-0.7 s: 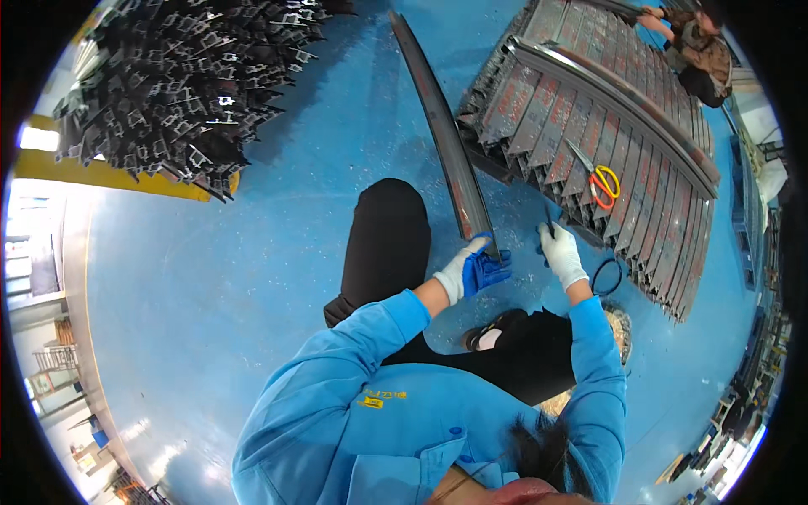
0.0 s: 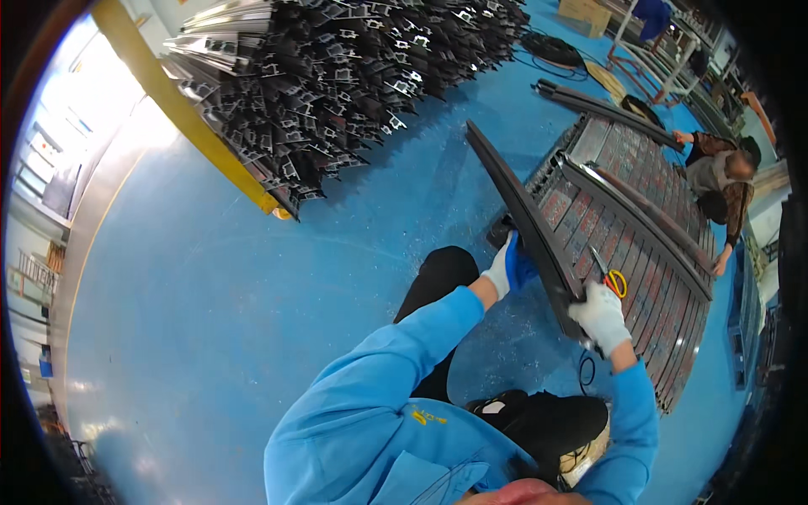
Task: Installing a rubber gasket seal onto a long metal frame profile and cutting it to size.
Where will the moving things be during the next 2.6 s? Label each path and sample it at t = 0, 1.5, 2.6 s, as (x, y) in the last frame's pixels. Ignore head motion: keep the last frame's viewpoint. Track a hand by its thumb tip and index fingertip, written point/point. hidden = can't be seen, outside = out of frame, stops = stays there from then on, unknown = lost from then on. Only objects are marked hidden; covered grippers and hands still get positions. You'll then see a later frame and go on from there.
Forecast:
long dark metal frame profile: (528, 221) outside hidden
left hand: (515, 236)/(535, 247) outside (468, 86)/(462, 80)
right hand: (577, 307)/(586, 301) (592, 29)/(615, 29) (574, 284)/(581, 270)

